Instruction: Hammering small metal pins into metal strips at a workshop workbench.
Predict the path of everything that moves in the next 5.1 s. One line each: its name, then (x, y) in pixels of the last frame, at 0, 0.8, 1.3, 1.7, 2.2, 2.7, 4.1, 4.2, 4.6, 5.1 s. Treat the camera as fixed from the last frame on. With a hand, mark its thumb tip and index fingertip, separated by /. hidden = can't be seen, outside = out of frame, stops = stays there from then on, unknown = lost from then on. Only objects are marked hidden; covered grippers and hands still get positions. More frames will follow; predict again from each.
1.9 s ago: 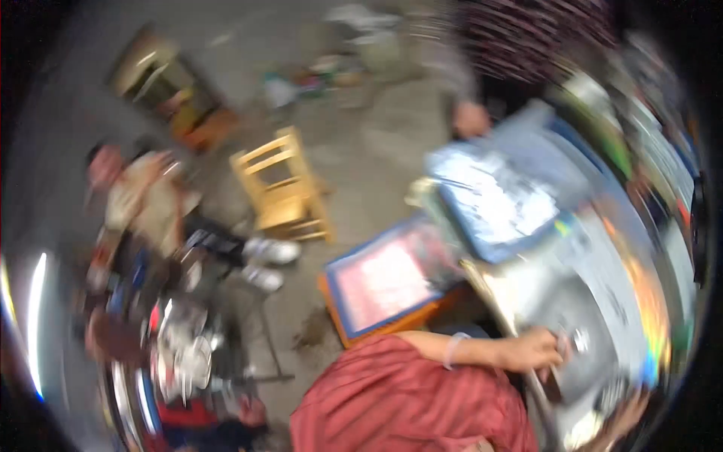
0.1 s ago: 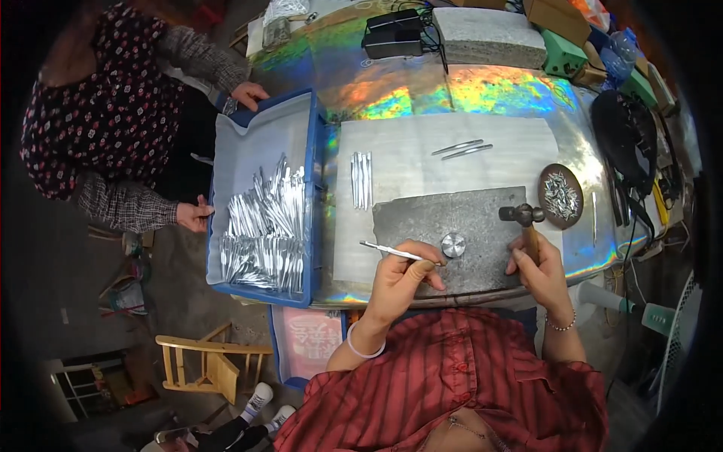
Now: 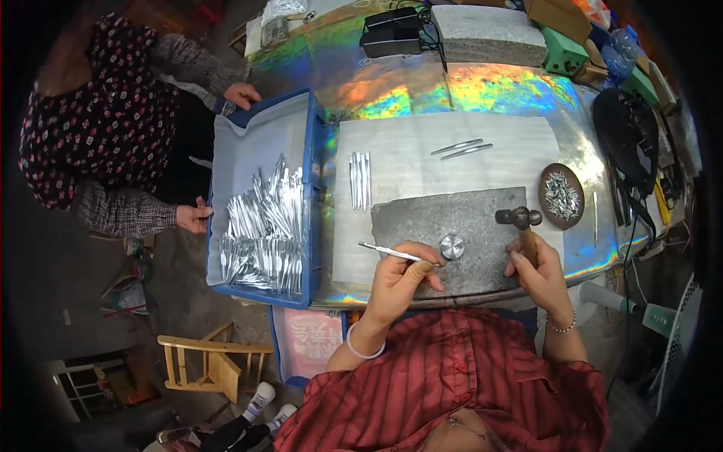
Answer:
ball-peen hammer with wooden handle: (525, 233) (522, 242) (520, 245) (519, 247) (518, 244) (528, 241) (530, 235) stops
thin silver metal strip: (399, 253) (403, 242) (414, 250) (415, 251) (409, 249) (415, 234) (414, 230) stops
left hand: (427, 263)/(431, 260) (428, 249)/(433, 246) (437, 253)/(441, 255) (439, 253)/(442, 254) (436, 250)/(439, 249) (437, 245)/(443, 243) stops

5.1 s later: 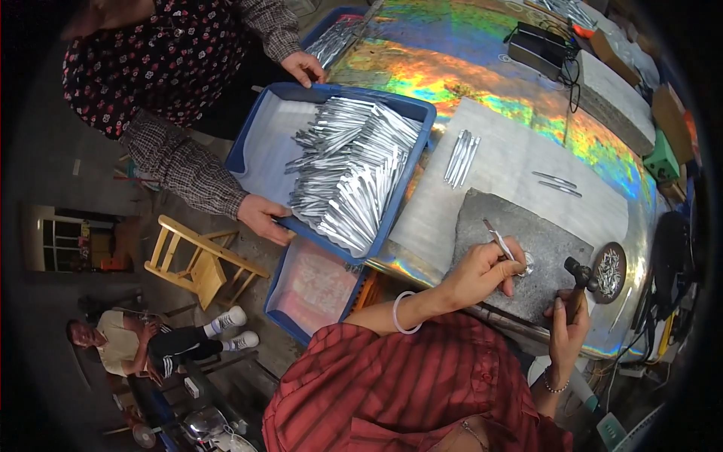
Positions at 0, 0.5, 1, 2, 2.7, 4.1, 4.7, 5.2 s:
ball-peen hammer with wooden handle: (577, 293) (577, 294) (574, 293) (567, 295) (565, 295) (564, 299) (554, 337) (552, 333)
thin silver metal strip: (502, 243) (499, 244) (497, 245) (492, 249) (492, 254) (508, 287) (518, 281) (522, 282)
right hand: (561, 302)/(564, 292) (560, 301)/(562, 293) (558, 301)/(561, 291) (553, 308)/(561, 295) (551, 308)/(560, 294) (549, 316)/(567, 294) (544, 358)/(570, 321) (547, 365)/(560, 339)

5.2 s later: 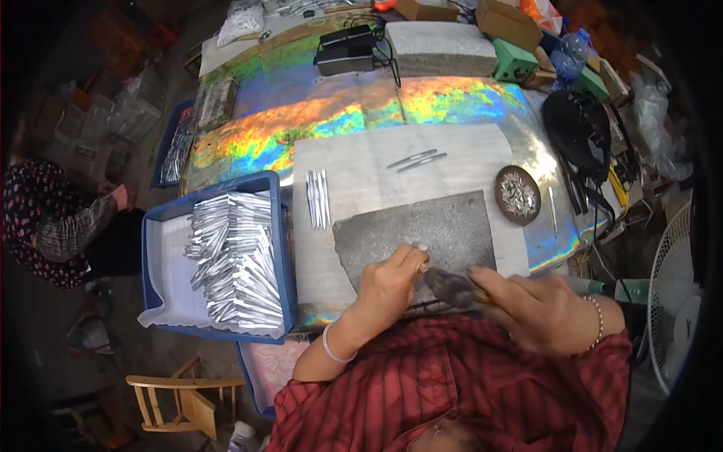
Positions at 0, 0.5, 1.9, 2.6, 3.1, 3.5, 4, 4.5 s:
ball-peen hammer with wooden handle: (470, 294) (500, 253) (460, 238) stops
thin silver metal strip: (423, 267) (362, 256) (413, 216) (402, 231) (417, 257) (445, 250) (450, 257) (445, 273)
thin silver metal strip: (554, 211) (554, 211) (554, 211) (554, 211) (559, 195) (484, 276) (467, 250) (453, 265)
left hand: (415, 265)/(422, 260) (398, 262)/(404, 258) (427, 234)/(424, 222) (411, 238)/(416, 235) (417, 250)/(422, 233) (438, 259)/(443, 239) (442, 266)/(443, 258) (450, 268)/(447, 266)
right hand: (498, 322)/(487, 291) (502, 286)/(498, 239) (474, 268)/(472, 237) (533, 208)/(537, 195) (557, 200)/(561, 197) (493, 263)/(492, 256) (461, 256)/(465, 243) (456, 249)/(464, 250)

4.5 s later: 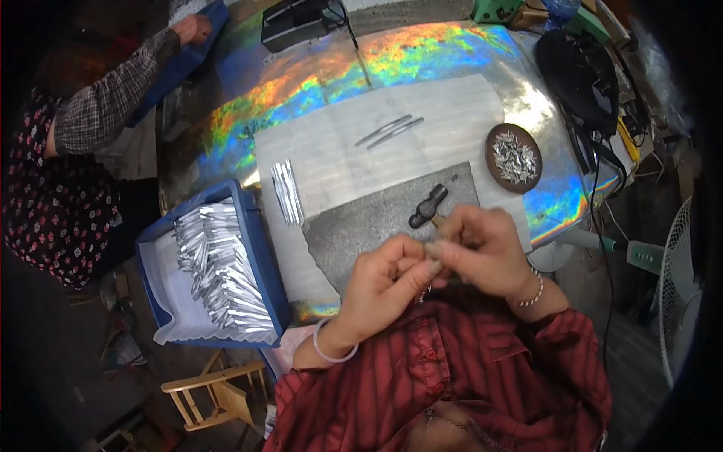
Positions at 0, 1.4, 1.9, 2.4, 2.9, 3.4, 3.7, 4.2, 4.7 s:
ball-peen hammer with wooden handle: (438, 220) (438, 220) (438, 220) (438, 220) (438, 220) (456, 220) (466, 238) (461, 238) (421, 306)
thin silver metal strip: (427, 271) (431, 271) (443, 273) (353, 273) (343, 278) (355, 260) (363, 255) (367, 253) (402, 241)
thin silver metal strip: (433, 267) (438, 272) (447, 272) (527, 207) (566, 168) (569, 178) stops
left hand: (432, 266)/(429, 261) (434, 242)/(436, 244) (446, 250)/(447, 245) (365, 279)/(359, 269) (361, 273)/(357, 268) (380, 264)/(380, 252) (385, 256)/(386, 248) (386, 254)/(390, 252) (405, 269)/(407, 259)
right hand: (435, 248)/(447, 247) (428, 214)/(440, 223) (436, 219)/(446, 225) (585, 159)/(584, 167) (568, 153)/(574, 151) (482, 240)/(478, 220) (474, 249)/(475, 229) (467, 260)/(459, 242) (427, 310)/(409, 293)

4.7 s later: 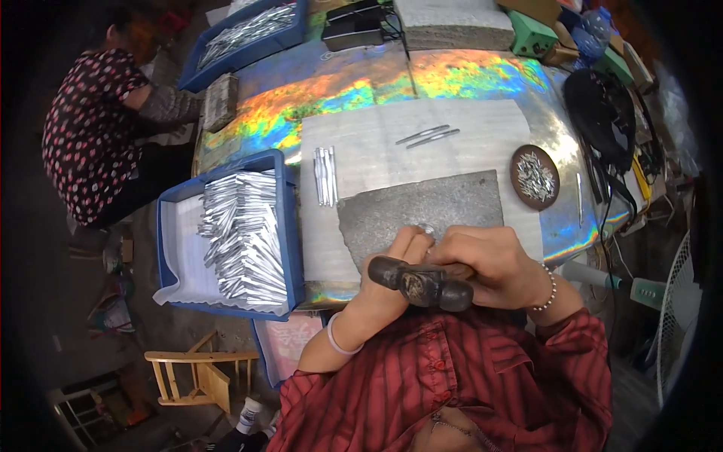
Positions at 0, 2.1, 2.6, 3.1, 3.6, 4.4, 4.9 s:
ball-peen hammer with wooden handle: (446, 278) (462, 221) stops
thin silver metal strip: (428, 232) (402, 219) (422, 241) (460, 247) (445, 261) (441, 264) (437, 281)
thin silver metal strip: (580, 199) (580, 199) (582, 187) (560, 229) (441, 275) (453, 254) (439, 271)
left hand: (427, 260)/(431, 248) (422, 236)/(412, 214) (429, 248)/(435, 244) (452, 266)/(461, 245) (434, 267)/(440, 252) (434, 274)/(433, 266) (440, 275)/(432, 274)
right hand: (449, 288)/(437, 264) (567, 205)/(572, 192) (577, 187)/(581, 187) (569, 214)/(572, 203) (462, 264)/(461, 252) (449, 268)/(453, 255) (442, 258)/(454, 257)

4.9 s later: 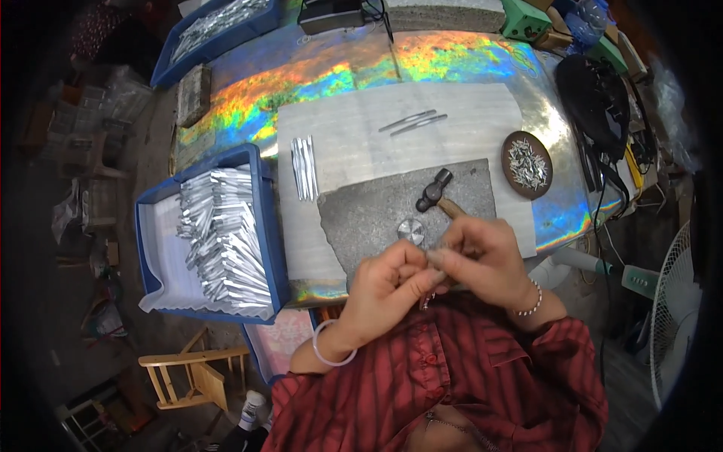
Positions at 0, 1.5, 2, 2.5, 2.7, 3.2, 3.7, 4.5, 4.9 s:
thin silver metal strip: (430, 279) (451, 275) (462, 269) (471, 259) (469, 246) (418, 234) (451, 274) stops
thin silver metal strip: (436, 275) (459, 273) (469, 267) (478, 258) (500, 245) (544, 208) (568, 185) stops
left hand: (434, 273)/(425, 272) (463, 257)/(459, 254) (477, 247)/(475, 246) (485, 240)/(480, 242) (475, 243)/(468, 234) (407, 232)/(395, 227) (444, 283)/(440, 274) (444, 264)/(443, 259) (443, 273)/(451, 255)
right hand: (437, 255)/(449, 254) (455, 223)/(469, 234) (469, 208)/(484, 225) (479, 208)/(487, 219) (515, 200)/(514, 208) (552, 180)/(554, 166) (459, 262)/(454, 258) (444, 241)/(446, 241) (447, 247)/(444, 240)

